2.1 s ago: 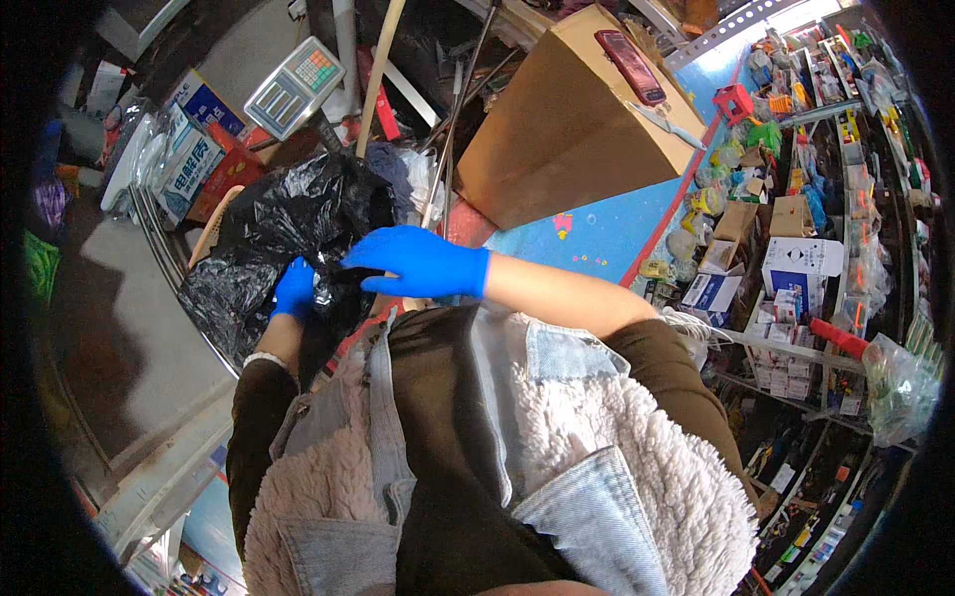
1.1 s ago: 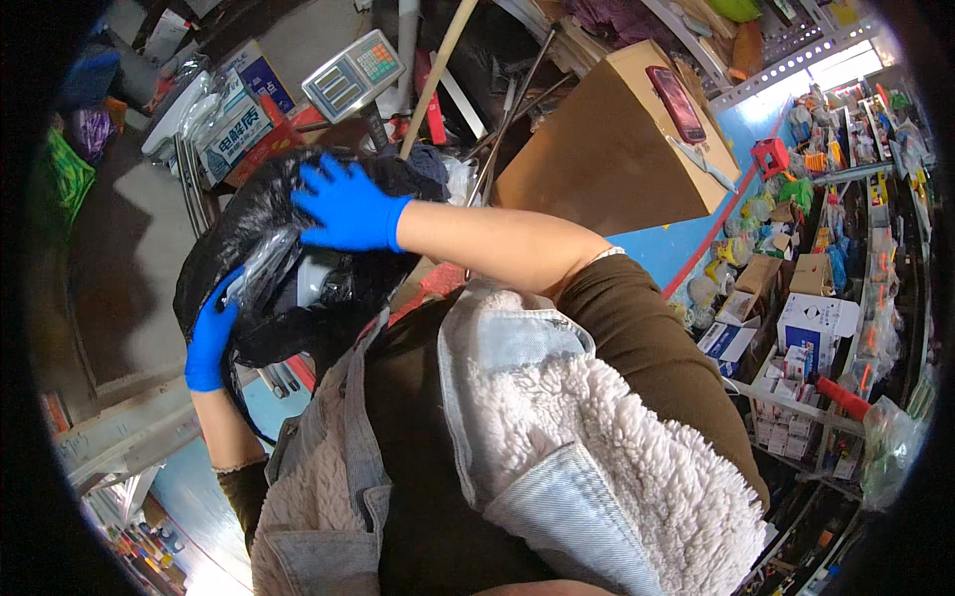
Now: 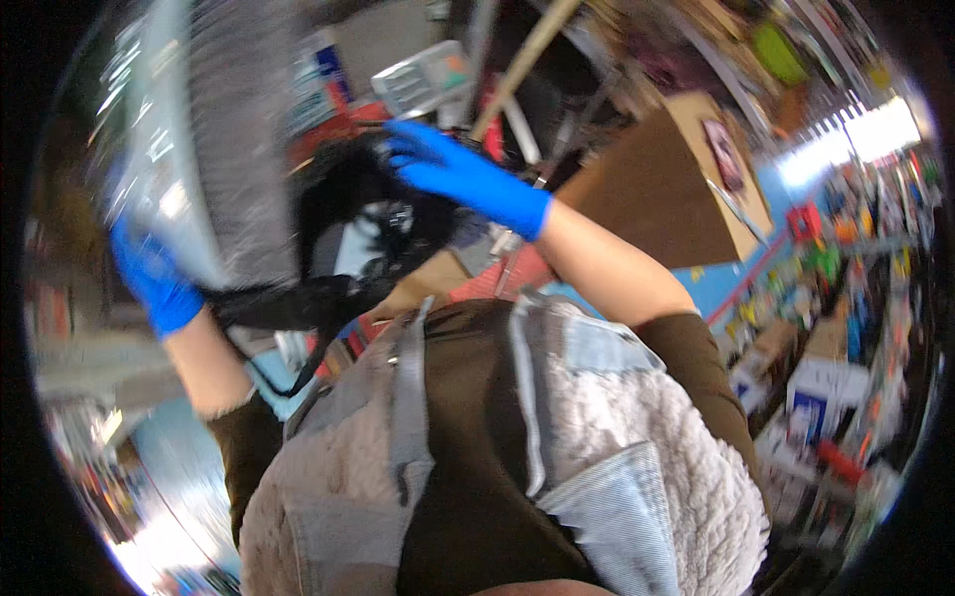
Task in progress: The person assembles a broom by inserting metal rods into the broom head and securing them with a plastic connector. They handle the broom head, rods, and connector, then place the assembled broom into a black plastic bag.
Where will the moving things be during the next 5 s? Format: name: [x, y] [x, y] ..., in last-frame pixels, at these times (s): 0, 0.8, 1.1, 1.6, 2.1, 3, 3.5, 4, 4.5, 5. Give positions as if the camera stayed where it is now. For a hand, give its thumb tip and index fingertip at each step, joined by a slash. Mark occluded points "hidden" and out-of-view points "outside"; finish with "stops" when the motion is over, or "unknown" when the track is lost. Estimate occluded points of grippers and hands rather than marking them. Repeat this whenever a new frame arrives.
black plastic bag: [351, 231] [387, 226] stops
pale blue broom head in clear wrap: [201, 142] [466, 86] [468, 89] [462, 99] [488, 113] [515, 261] [537, 216] [517, 213] [535, 204] [513, 186]
knife with pale handle: [737, 213] [737, 213] [737, 213] [737, 213] [737, 213] [732, 210] [663, 239] [618, 232] [617, 222] [707, 212]
left hand: [128, 206]/[131, 181] [323, 100]/[348, 81] [371, 157]/[390, 129] [333, 90]/[329, 62] [453, 155]/[432, 127] [461, 283]/[467, 280] [515, 243]/[523, 205] [516, 228]/[532, 193] [534, 220]/[553, 187] [495, 210]/[508, 177]
right hand: [406, 173]/[393, 126] [498, 106]/[478, 91] [507, 101]/[487, 87] [507, 110]/[485, 94] [516, 170]/[509, 163] [746, 233]/[749, 226] [702, 267]/[691, 237] [649, 250]/[628, 226] [633, 235]/[625, 223] [726, 247]/[723, 221]

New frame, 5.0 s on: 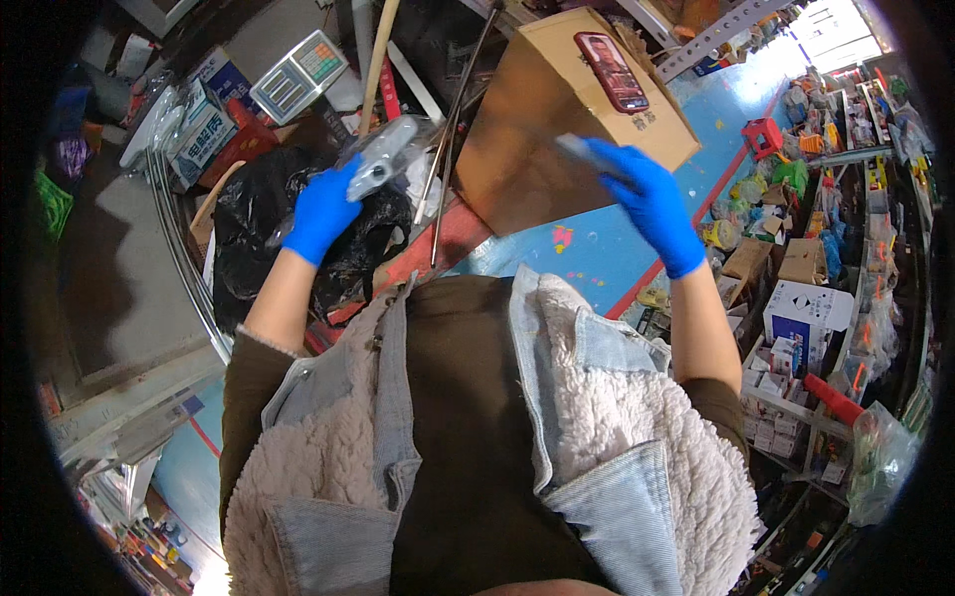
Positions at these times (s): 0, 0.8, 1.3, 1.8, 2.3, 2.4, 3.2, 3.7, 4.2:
pale blue broom head in clear wrap: [366, 167] [280, 191] [318, 278] [325, 269] [318, 230] [330, 222] [360, 196] [346, 186] [385, 147]
knife with pale handle: [567, 145] [665, 145] stops
metal broom handle with white cap: [458, 116] [458, 116] [464, 113] [442, 111] [542, 188] [592, 204] [537, 283] [526, 294] [558, 330]
left hand: [352, 196]/[359, 159] [291, 253]/[274, 234] [339, 345]/[316, 345] [338, 325]/[321, 321] [309, 297]/[298, 276] [318, 288]/[308, 267] [359, 235]/[348, 188] [358, 240]/[350, 191] [365, 245]/[373, 191]
right hand: [609, 182]/[597, 150] [528, 132]/[530, 105] [471, 68]/[472, 69] [438, 105]/[431, 93] [489, 207]/[471, 183] [537, 225]/[526, 191] [559, 321]/[540, 276] [537, 319]/[521, 281] [544, 318]/[503, 312]

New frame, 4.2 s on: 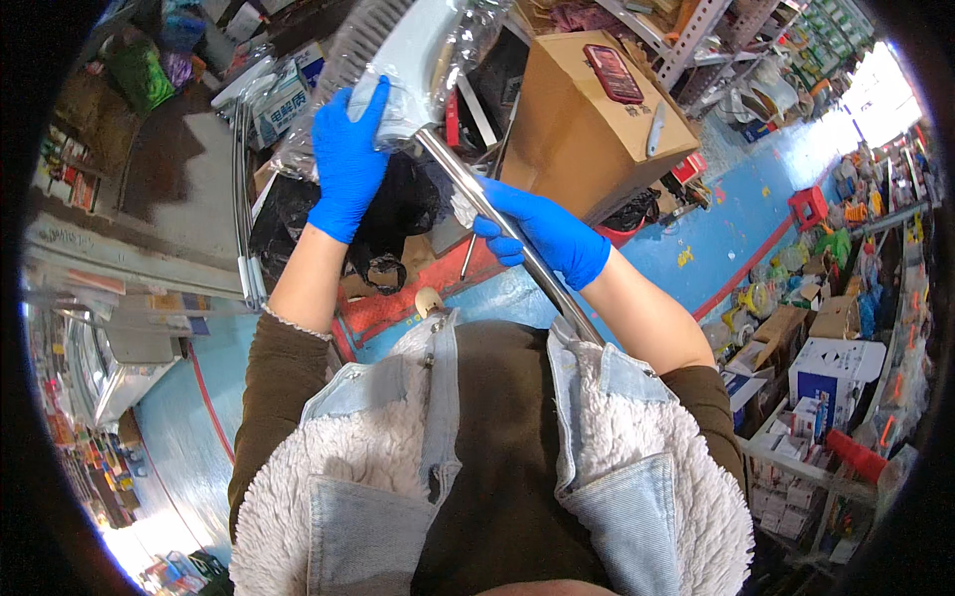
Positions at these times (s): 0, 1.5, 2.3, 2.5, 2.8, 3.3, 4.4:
pale blue broom head in clear wrap: [400, 63] [325, 51] [347, 60] [361, 55] [343, 69] [352, 71] [360, 73]
left hand: [375, 135]/[385, 81] [311, 101]/[331, 78] [334, 109]/[353, 87] [337, 108]/[359, 86] [335, 113]/[350, 92] [325, 126]/[360, 99] [366, 119]/[390, 100]
right hand: [487, 190]/[457, 189] [466, 179]/[446, 145] [474, 176]/[457, 147] [486, 171]/[453, 161] [471, 189]/[456, 160] [468, 187]/[435, 188] [484, 166]/[443, 177]

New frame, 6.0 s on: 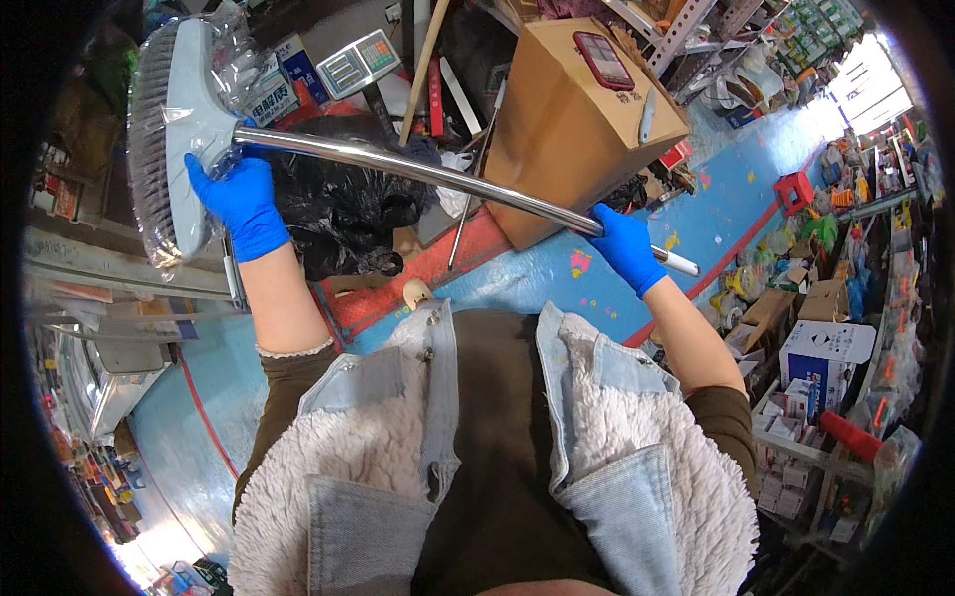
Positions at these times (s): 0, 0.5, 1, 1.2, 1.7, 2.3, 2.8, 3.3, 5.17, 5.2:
black plastic bag: [340, 201] [340, 201] [340, 201] [340, 201] [340, 201] [340, 201] [340, 201] [316, 202] stops
pale blue broom head in clear wrap: [182, 137] [152, 108] [125, 117] [164, 122] [171, 144] [200, 102] [195, 91] [192, 83] hidden hidden
metal broom handle with white cap: [470, 185] [445, 165] [422, 245] [450, 210] [486, 176] [346, 213] [261, 127] [187, 190] [187, 152] [187, 152]
left hand: [192, 154]/[210, 124] [154, 143]/[175, 103] [154, 186]/[156, 145] [162, 158]/[174, 128] [171, 151]/[182, 128] [202, 108]/[216, 84] [414, 179]/[417, 172] [236, 226]/[238, 228] [298, 193]/[308, 182] [303, 192]/[313, 180]
right hand: [581, 228]/[592, 223] [603, 251]/[605, 232] [587, 332]/[595, 323] [619, 308]/[624, 293] [671, 262]/[682, 244] [610, 354]/[610, 344] [436, 251]/[444, 246] [350, 226]/[348, 224] [304, 126]/[312, 101] [305, 128]/[312, 107]

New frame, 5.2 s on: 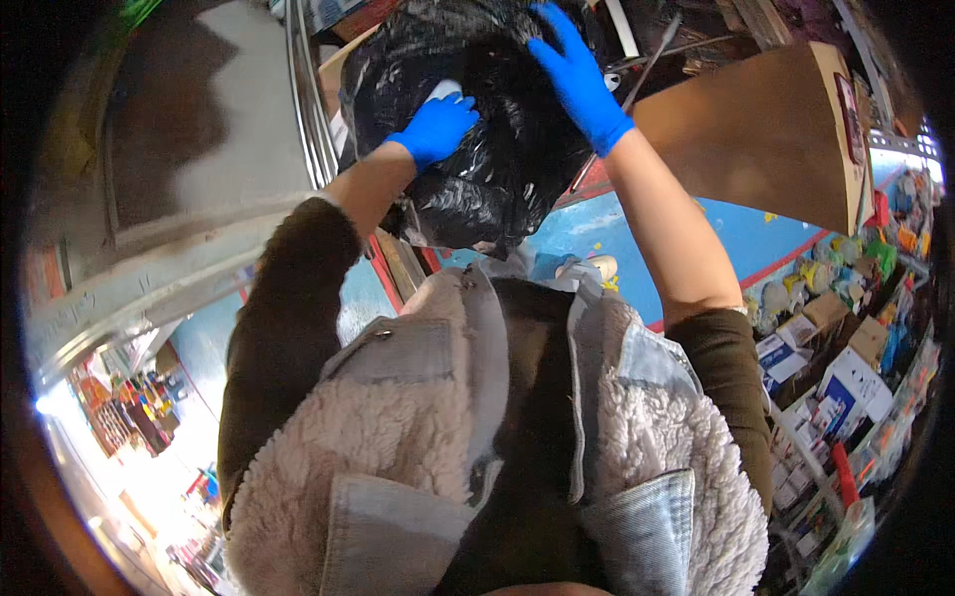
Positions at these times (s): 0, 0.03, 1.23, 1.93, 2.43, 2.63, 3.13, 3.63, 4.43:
black plastic bag: [470, 127] [471, 123] [429, 96] [457, 122] [498, 125] [497, 130] [480, 106] [405, 99] [388, 45]
pale blue broom head in clear wrap: [445, 94] [445, 94] hidden [512, 136] [573, 174] [574, 196] [601, 159] [624, 29] [726, 162]
left hand: [460, 123]/[475, 108] [464, 119]/[479, 105] [345, 88]/[345, 66] [481, 173]/[489, 159] [521, 250]/[529, 247] [530, 261]/[545, 258] [393, 45]/outside [327, 61]/outside [263, 51]/[263, 40]
right hand: [529, 48]/[540, 10] [535, 55]/[541, 20] outside [545, 98]/[521, 98] [612, 106]/[594, 115] [601, 135]/[585, 140] [702, 166]/[694, 149] [719, 103]/[715, 80] [779, 259]/[768, 236]

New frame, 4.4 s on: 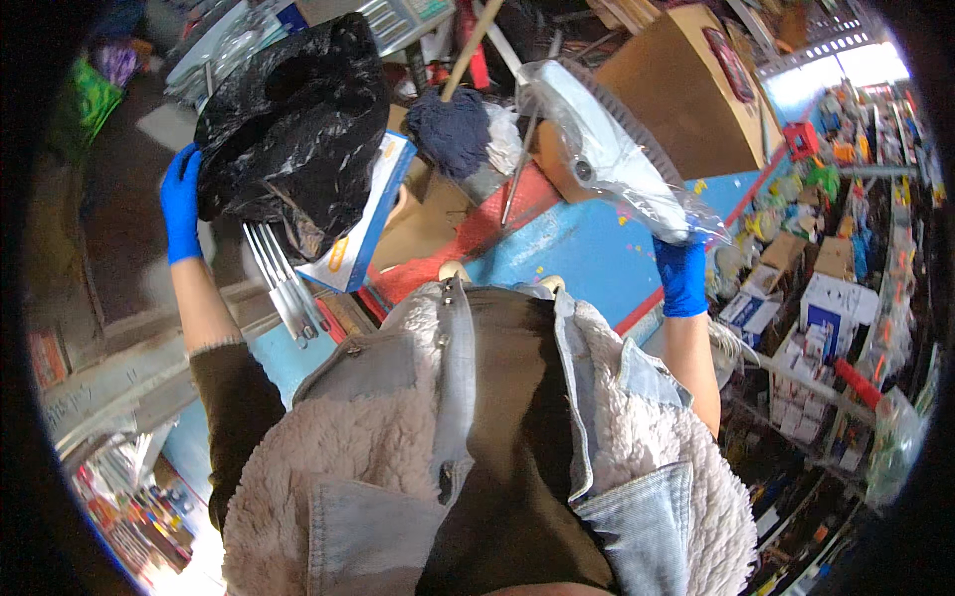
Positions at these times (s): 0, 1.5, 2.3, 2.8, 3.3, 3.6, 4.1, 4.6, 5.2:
black plastic bag: [295, 134] [379, 138] stops
pale blue broom head in clear wrap: [609, 149] [504, 203] [582, 189] [593, 203] [584, 191] [605, 197] [630, 222] [621, 252] [659, 234]
knife with pale handle: [764, 134] [754, 113] [691, 160] [674, 183] [729, 157] [686, 163] [679, 181] [721, 189] [739, 230]
left hand: [197, 155]/[195, 144] [486, 249]/[472, 224] [523, 219]/[518, 191] [555, 224]/[564, 202] [578, 221]/[568, 195] [578, 223]/[564, 200] [661, 201]/[665, 159] [641, 242]/[627, 204] [668, 246]/[664, 208]
right hand: [689, 216]/[673, 199] [747, 125]/[759, 113] [684, 200]/[662, 193] [665, 229]/[642, 195] [713, 169]/[696, 151] [669, 192]/[654, 176] [662, 211]/[653, 197] [733, 211]/[723, 192] [744, 234]/[740, 222]

